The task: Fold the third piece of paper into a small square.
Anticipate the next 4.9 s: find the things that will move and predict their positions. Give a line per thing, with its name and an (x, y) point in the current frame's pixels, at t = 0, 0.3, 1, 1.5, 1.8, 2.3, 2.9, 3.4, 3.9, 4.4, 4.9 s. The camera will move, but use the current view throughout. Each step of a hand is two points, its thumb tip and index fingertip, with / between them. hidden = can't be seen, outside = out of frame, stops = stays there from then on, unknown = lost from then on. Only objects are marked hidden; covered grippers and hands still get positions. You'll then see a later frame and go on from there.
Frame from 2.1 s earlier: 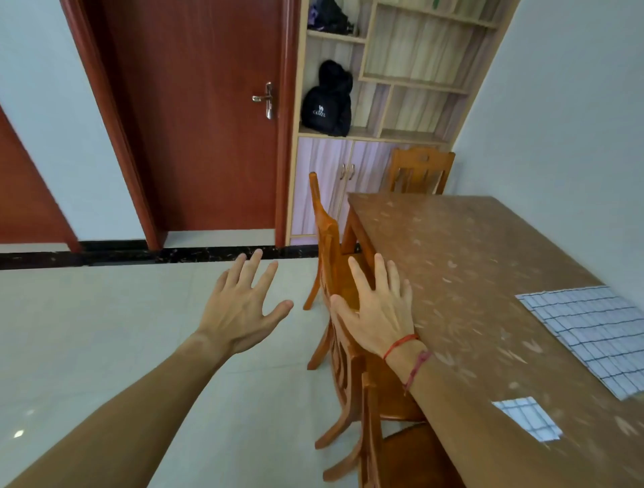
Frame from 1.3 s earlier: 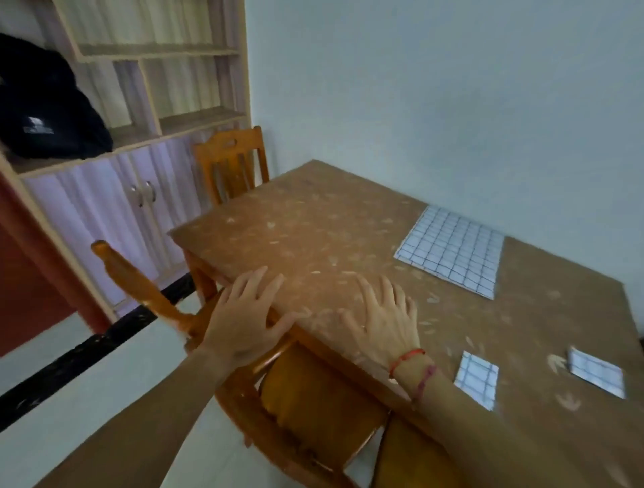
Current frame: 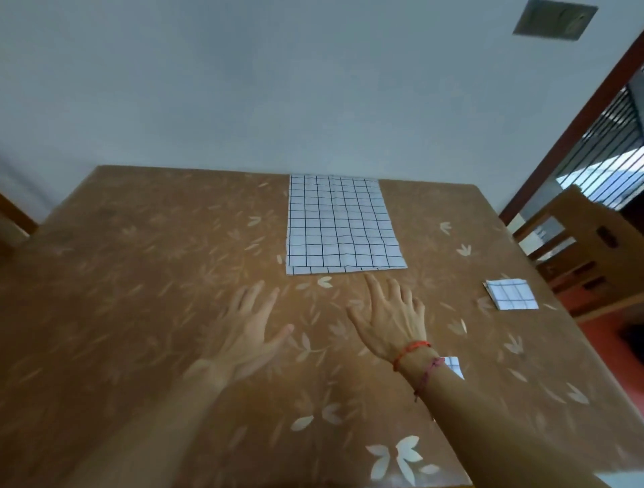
white grid-patterned sheet: (340, 224) (340, 224) (340, 224) (327, 234) (308, 249) (279, 304) (246, 391) (251, 374) (256, 368) stops
left hand: (292, 321)/(277, 284) (312, 293)/(299, 270) (316, 277)/(310, 265) (289, 270)/(293, 269) (259, 288)/(265, 285) (204, 359)/(205, 360) (141, 436)/(144, 432) (176, 411)/(186, 386) (230, 467)/(239, 438) (231, 456)/(235, 420) (232, 460)/(235, 423)
right hand: (350, 301)/(368, 272) (370, 323)/(366, 300) (342, 277)/(350, 259) (336, 283)/(349, 258) (369, 300)/(364, 292) (353, 352)/(352, 355) (335, 417)/(341, 419) (322, 337)/(322, 341) (314, 333)/(327, 315) (265, 432)/(277, 396) (233, 455)/(253, 413)

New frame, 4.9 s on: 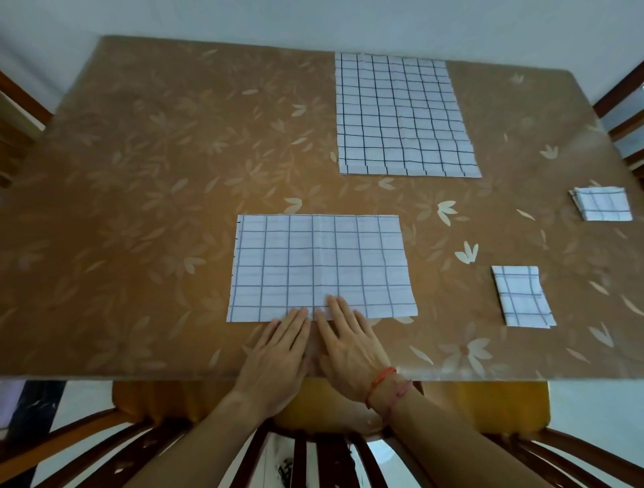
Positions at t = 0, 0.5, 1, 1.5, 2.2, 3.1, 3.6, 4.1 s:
white grid-patterned sheet: (321, 267) (321, 267) (321, 267) (321, 267) (321, 267) (346, 253) (341, 284) (342, 328)
left hand: (308, 352)/(305, 320) (256, 352)/(243, 325) (254, 351)/(244, 319) (257, 348)/(246, 318) (331, 333)/(324, 298) (332, 331)/(326, 290) (289, 335)/(307, 298) (291, 360)/(303, 329)
right hand: (313, 348)/(322, 312) (283, 352)/(292, 315) (329, 355)/(344, 313) (383, 344)/(401, 310) (407, 252)/(408, 265) (410, 266)/(414, 276) (386, 344)/(379, 339) (409, 350)/(396, 347)

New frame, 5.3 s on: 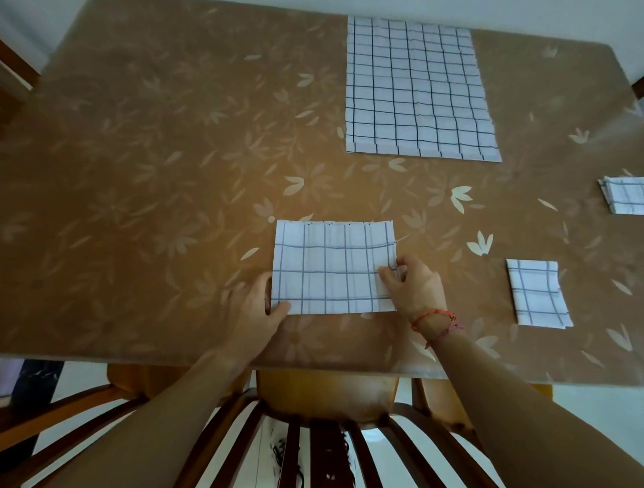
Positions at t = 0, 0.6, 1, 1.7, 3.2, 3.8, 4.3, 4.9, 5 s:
white grid-patterned sheet: (334, 267) (336, 266) (336, 266) (336, 266) (337, 265) (355, 268) (343, 288) (338, 316) (338, 313)
left hand: (287, 298)/(276, 279) (320, 339)/(318, 308) (300, 342)/(291, 311) (294, 345)/(283, 311) (315, 325)/(321, 295) (321, 329)/(321, 286) (293, 335)/(313, 291) (289, 341)/(298, 319) (287, 342)/(296, 319)
right hand: (384, 266)/(393, 265) (321, 347)/(329, 309) (316, 351)/(330, 312) (319, 357)/(340, 309) (381, 249)/(391, 261) (396, 287)/(397, 296) (370, 364)/(371, 351) (391, 343)/(384, 339) (389, 346)/(384, 337)

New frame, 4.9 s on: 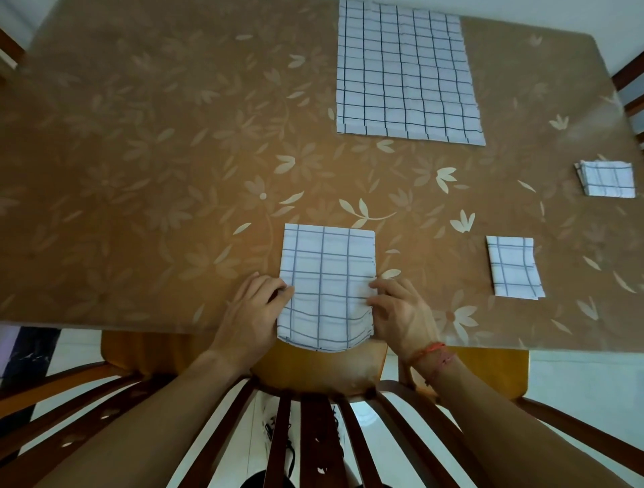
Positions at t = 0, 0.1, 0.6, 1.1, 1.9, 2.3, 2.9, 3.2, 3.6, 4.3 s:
white grid-patterned sheet: (327, 287) (327, 285) (331, 258) (328, 254) (330, 252) (330, 252) (330, 252) (331, 257) (331, 254) (336, 271)
left hand: (280, 310)/(289, 289) (278, 311)/(287, 289) (287, 274)/(281, 260) (285, 268)/(275, 254) (283, 259)/(284, 235) (283, 260)/(283, 234) (283, 262)/(284, 233) (283, 260)/(285, 232) (284, 260)/(285, 229) (298, 307)/(309, 275)
right hand: (376, 312)/(370, 308) (374, 315)/(370, 306) (369, 278)/(376, 279) (368, 263)/(376, 253) (291, 260)/(302, 232) (339, 263)/(355, 229) (344, 256)/(351, 210) (363, 275)/(376, 262) (353, 236)/(347, 238) (351, 290)/(348, 286)

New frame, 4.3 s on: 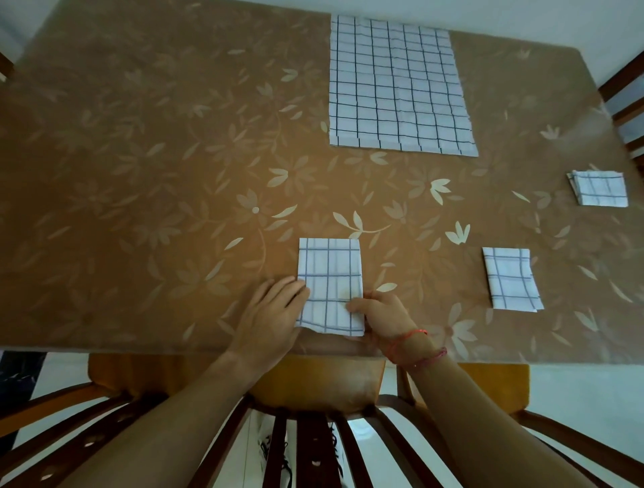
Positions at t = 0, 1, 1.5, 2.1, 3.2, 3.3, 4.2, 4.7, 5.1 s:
white grid-patterned sheet: (331, 286) (324, 282) (321, 276) (323, 275) (323, 275) (323, 275) (322, 278) (297, 280) (282, 271)
left hand: (292, 324)/(303, 291) (294, 301)/(295, 291) (291, 285)/(285, 258) (293, 289)/(296, 264) (293, 285)/(296, 260) (292, 284)/(299, 259) (298, 258)/(284, 240) (272, 281)/(265, 273) (256, 269)/(253, 263)
right hand: (347, 306)/(343, 301) (387, 359)/(386, 334) (344, 278)/(352, 264) (296, 274)/(291, 248) (329, 281)/(342, 249) (329, 281)/(340, 246) (344, 266)/(336, 264) (326, 282)/(327, 288) (308, 273)/(311, 276)

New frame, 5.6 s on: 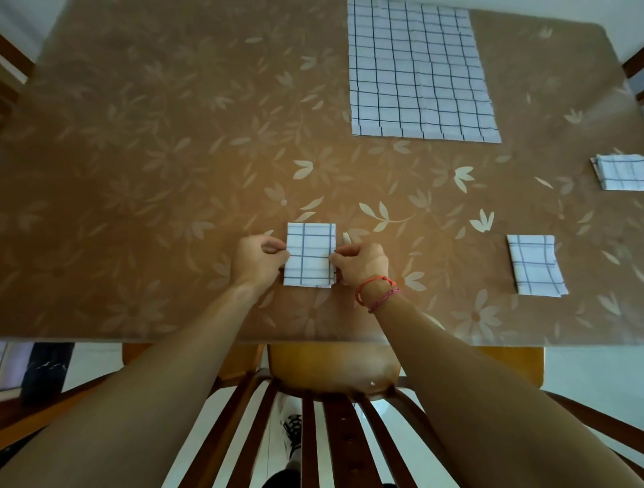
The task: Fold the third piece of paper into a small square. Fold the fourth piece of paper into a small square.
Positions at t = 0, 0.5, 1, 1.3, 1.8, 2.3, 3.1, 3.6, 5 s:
white grid-patterned sheet: (310, 255) (311, 252) (309, 250) (310, 250) (310, 249) (310, 249) (310, 249) (309, 249) (552, 269)
left hand: (288, 252)/(288, 247) (286, 249)/(286, 244) (286, 248)/(285, 242) (281, 243)/(282, 237) (287, 263)/(291, 232) (286, 270)/(288, 242) (273, 236)/(274, 234) (277, 243)/(279, 238) unknown
right hand: (329, 256)/(328, 255) (336, 249)/(333, 249) (333, 249)/(331, 248) (334, 245)/(337, 243) (284, 265)/(290, 223) (307, 263)/(323, 229) (336, 231)/(323, 245) (333, 223)/(321, 243) unknown

